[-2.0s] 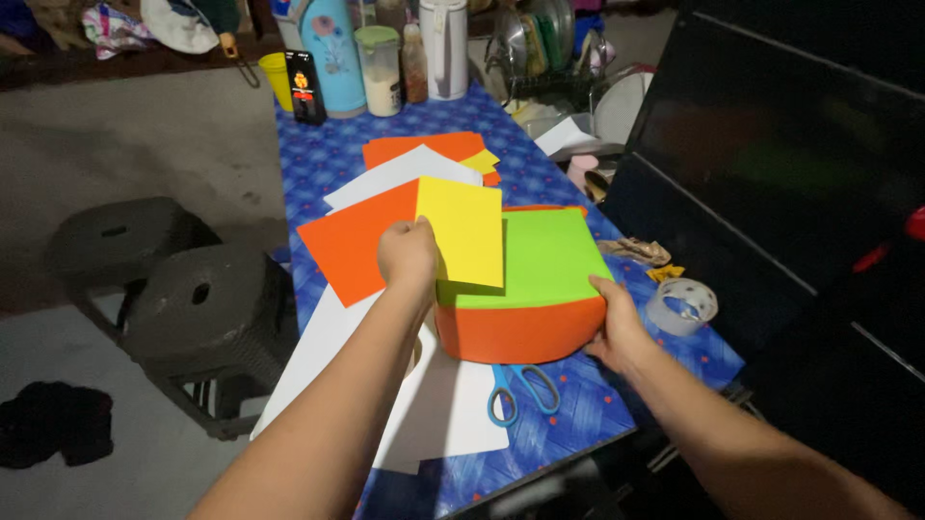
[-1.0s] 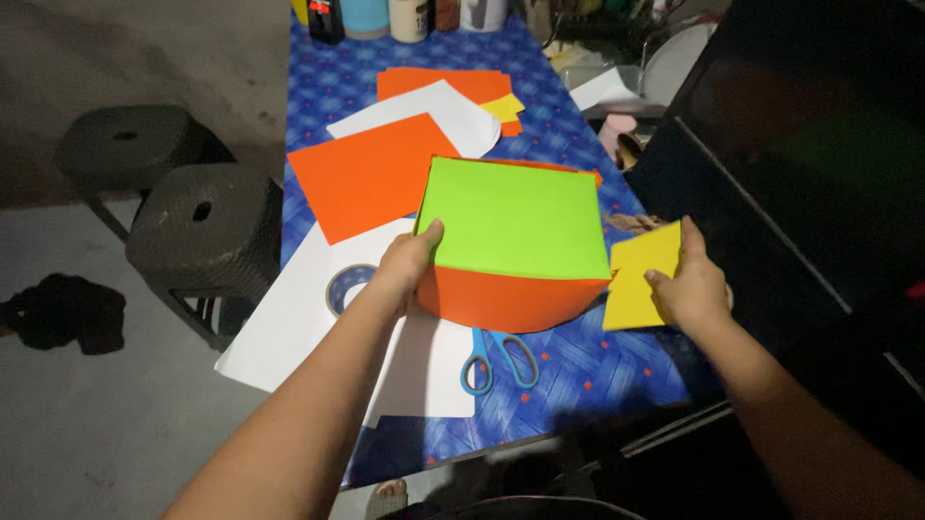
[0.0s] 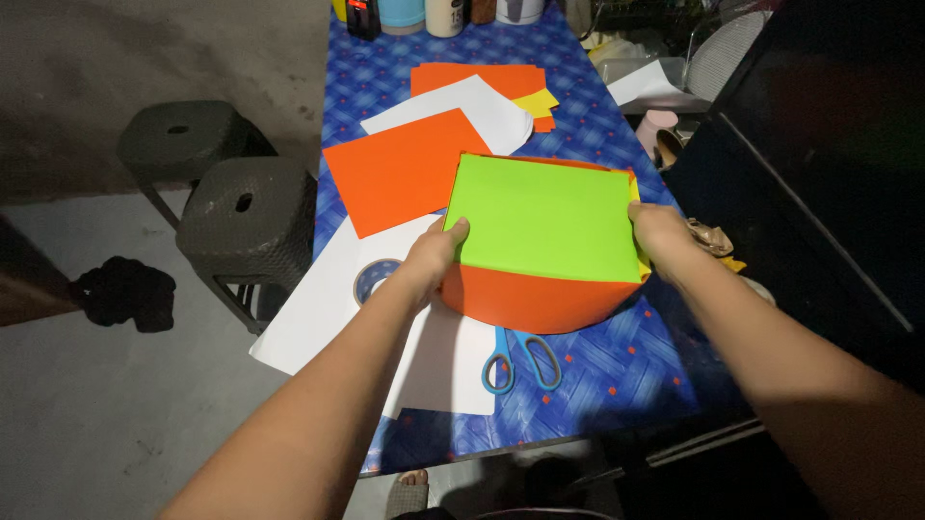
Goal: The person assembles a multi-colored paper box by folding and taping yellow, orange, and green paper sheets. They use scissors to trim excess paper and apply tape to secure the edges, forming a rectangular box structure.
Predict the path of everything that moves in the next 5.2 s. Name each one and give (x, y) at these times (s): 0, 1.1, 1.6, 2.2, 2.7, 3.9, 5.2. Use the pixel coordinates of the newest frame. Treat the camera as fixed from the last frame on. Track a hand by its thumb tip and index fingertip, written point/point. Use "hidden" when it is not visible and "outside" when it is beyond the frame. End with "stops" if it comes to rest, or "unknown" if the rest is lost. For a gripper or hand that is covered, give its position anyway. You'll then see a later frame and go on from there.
green, orange and yellow paper box: (545, 240) (544, 233) (549, 236) (545, 234) (544, 187) (522, 225) (565, 225)
left hand: (464, 219)/(466, 209) (466, 215)/(455, 214) (471, 216)/(465, 209) (440, 204)/(476, 224) (466, 171)/(477, 150) (509, 304)/(392, 255) (520, 291)/(460, 225)
right hand: (634, 204)/(622, 215) (621, 194)/(591, 205) (631, 185)/(593, 198) (644, 188)/(607, 222) (628, 186)/(596, 209) (560, 145)/(557, 148) (570, 142)/(566, 140)

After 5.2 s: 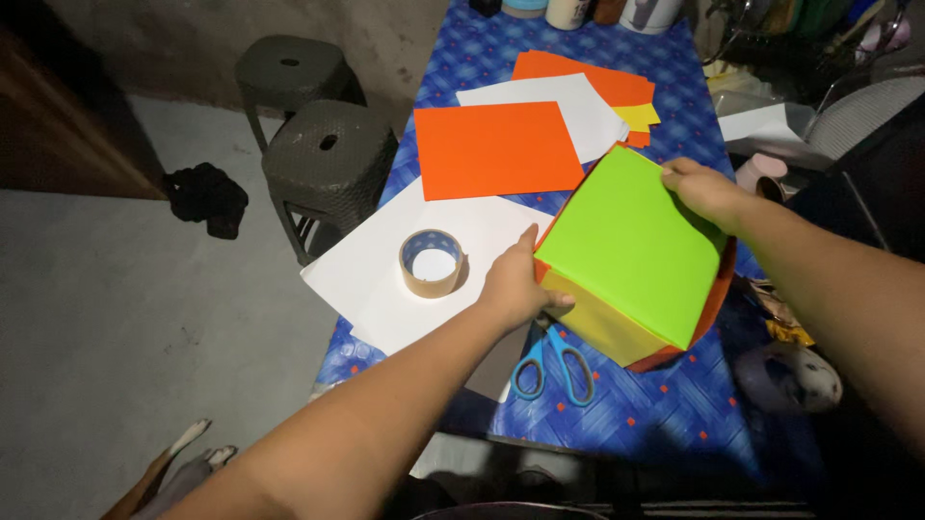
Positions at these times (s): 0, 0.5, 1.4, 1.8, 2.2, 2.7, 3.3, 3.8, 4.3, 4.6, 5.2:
orange paper sheet: (494, 149) (494, 149) (494, 149) (494, 149) (494, 149) (493, 147) (484, 138) (463, 134) (406, 66) (376, 157) (446, 146)
left hand: (569, 306)/(529, 226) (562, 307)/(549, 228) (585, 300)/(561, 231) (544, 306)/(543, 265) (409, 238)/(406, 223) (437, 212)/(444, 199) (436, 198)/(437, 189) (389, 98)/(385, 103) (266, 164)/(279, 166) (300, 224)/(298, 224) (373, 189)/(371, 185)
right hand: (663, 176)/(659, 173) (669, 191)/(681, 167) (721, 288)/(707, 275) (722, 269)/(722, 262) (495, 306)/(496, 299) (464, 305)/(461, 277) (474, 294)/(477, 286) (490, 282)/(503, 286) (487, 163)/(487, 177) (461, 227)/(474, 239) (646, 115)/(640, 122)

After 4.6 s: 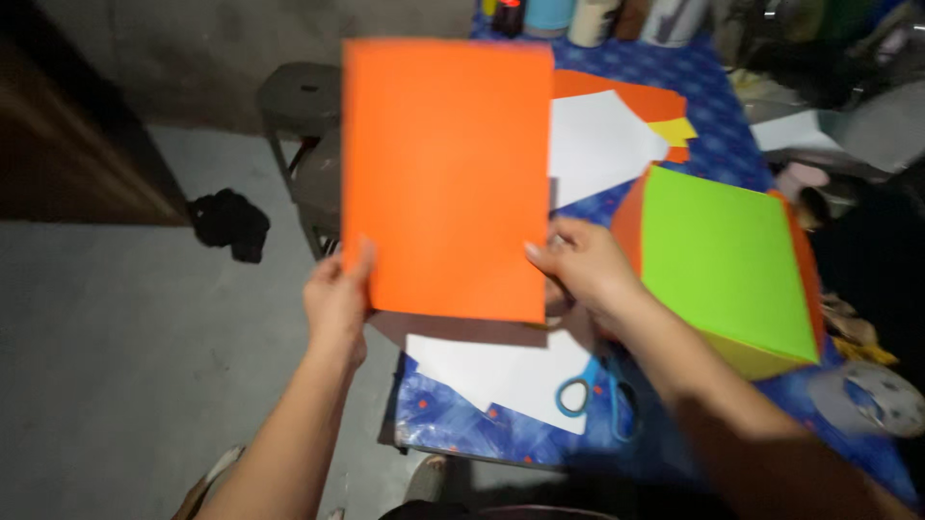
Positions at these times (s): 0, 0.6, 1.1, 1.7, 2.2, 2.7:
orange paper sheet: (448, 181) (500, 164) (565, 155) (543, 176) stops
yellow paper strip: (672, 131) (673, 136) (694, 122) (804, 145) (718, 246) (726, 251)
left hand: (367, 250)/(362, 249) (427, 211)/(423, 206) (483, 188)/(474, 179) (628, 166)/(625, 164) (688, 282)/(682, 250) (690, 284)/(685, 267)
right hand: (527, 247)/(540, 258) (679, 126)/(672, 133) (717, 120)/(716, 122) (824, 180)/(809, 170) (709, 330)/(685, 331) (746, 294)/(748, 291)

